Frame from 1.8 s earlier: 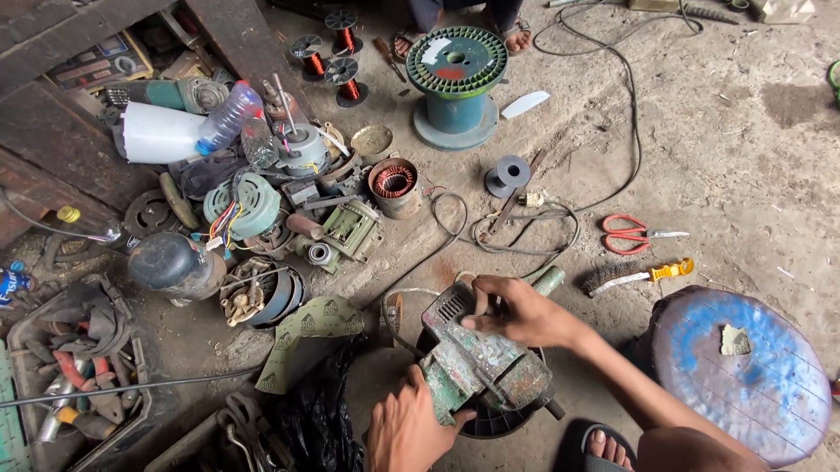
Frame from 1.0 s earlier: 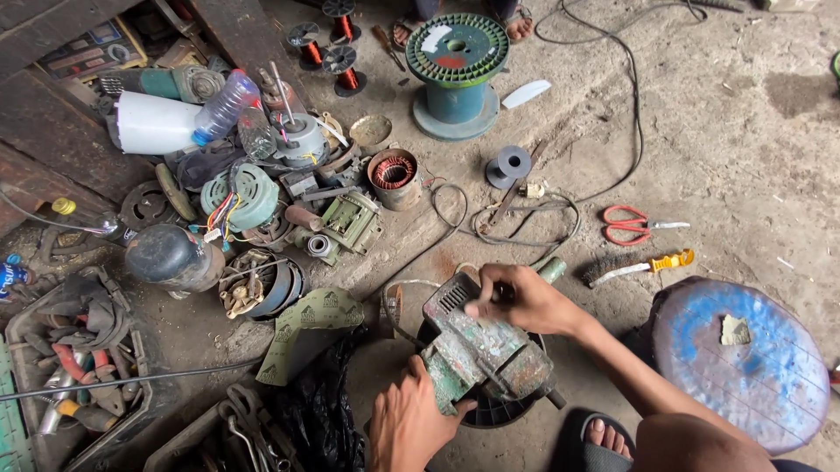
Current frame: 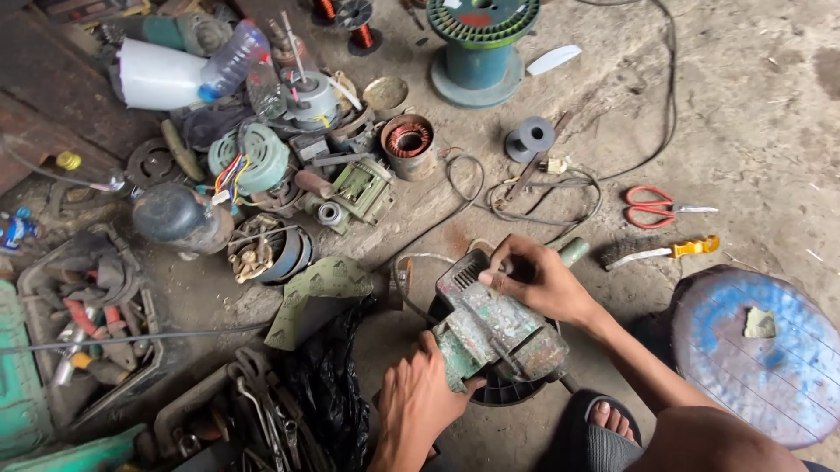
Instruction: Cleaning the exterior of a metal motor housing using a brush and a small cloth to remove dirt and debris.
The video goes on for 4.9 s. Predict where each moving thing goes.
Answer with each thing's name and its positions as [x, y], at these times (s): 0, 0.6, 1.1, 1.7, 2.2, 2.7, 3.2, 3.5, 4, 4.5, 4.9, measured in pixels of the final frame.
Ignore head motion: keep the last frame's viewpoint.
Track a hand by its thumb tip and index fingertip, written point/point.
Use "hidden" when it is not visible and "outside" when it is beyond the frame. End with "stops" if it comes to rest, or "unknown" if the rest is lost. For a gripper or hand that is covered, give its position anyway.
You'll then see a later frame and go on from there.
small scrap of sandpaper: hidden [496, 291] [496, 269] stops

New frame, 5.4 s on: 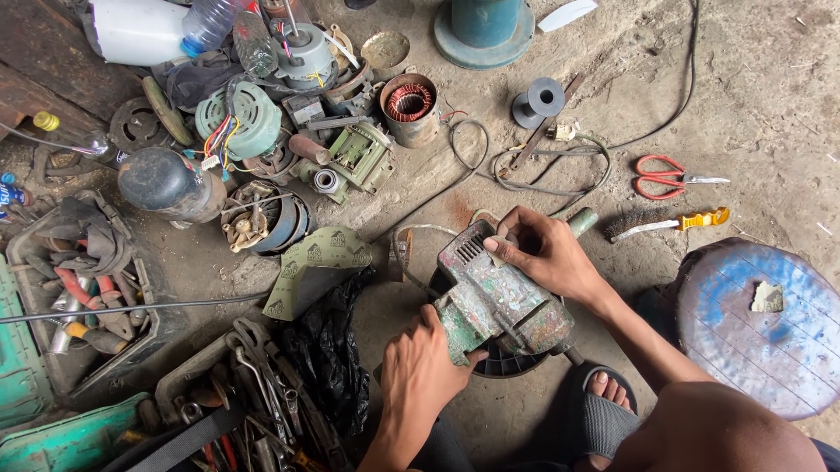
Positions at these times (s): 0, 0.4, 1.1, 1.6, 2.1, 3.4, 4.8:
small scrap of sandpaper: [499, 239] [498, 238] [496, 241] [489, 245] [490, 261] hidden hidden
left hand: [480, 354]/[418, 312] [479, 353]/[419, 311] [477, 354]/[415, 311] [476, 351]/[417, 310] [477, 352]/[418, 307] [480, 362]/[427, 323] [482, 362]/[432, 325]
right hand: [491, 248]/[503, 245] [491, 248]/[503, 244] [485, 251]/[499, 245] [480, 260]/[490, 252] [481, 260]/[490, 250] [487, 271]/[490, 259] [454, 269]/[462, 265]

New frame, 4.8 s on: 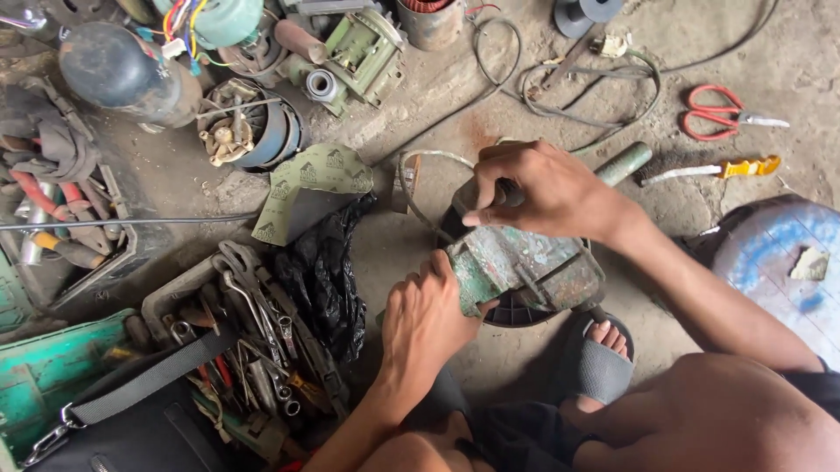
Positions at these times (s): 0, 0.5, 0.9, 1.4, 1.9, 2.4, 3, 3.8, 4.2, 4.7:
worn green metal drill motor housing: [520, 257] [517, 255] [514, 250] [515, 252] [523, 244] [524, 255] [518, 254] [516, 258] [521, 252] [509, 270]
small scrap of sandpaper: hidden hidden hidden hidden [517, 162] [485, 208] hidden hidden hidden hidden
right hand: [468, 207]/[479, 203] [456, 200]/[465, 198] [455, 201]/[467, 198] [451, 203]/[464, 192] [507, 182]/[511, 158] [479, 218]/[479, 205] [472, 200]/[474, 194] [476, 216]/[490, 202] [475, 194]/[492, 183] [467, 224]/[479, 216]

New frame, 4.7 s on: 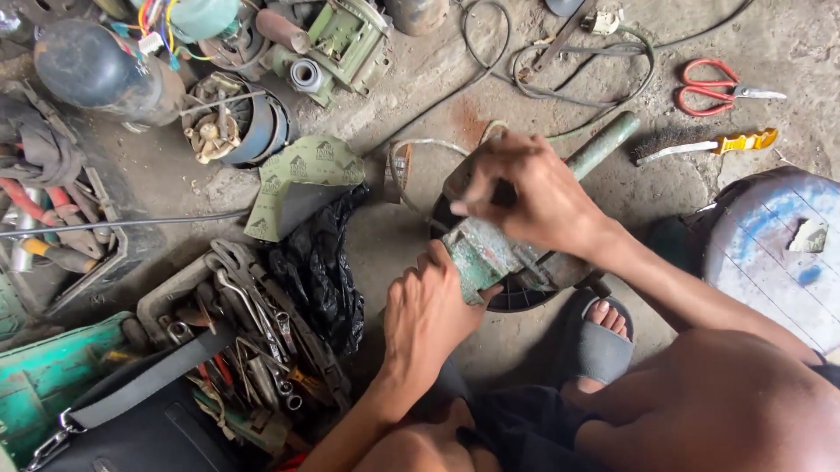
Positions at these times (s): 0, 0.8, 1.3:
worn green metal drill motor housing: [505, 252] [516, 231] [515, 234]
right hand: [462, 207]/[473, 198] [461, 175]/[475, 163] [465, 181]/[481, 169]

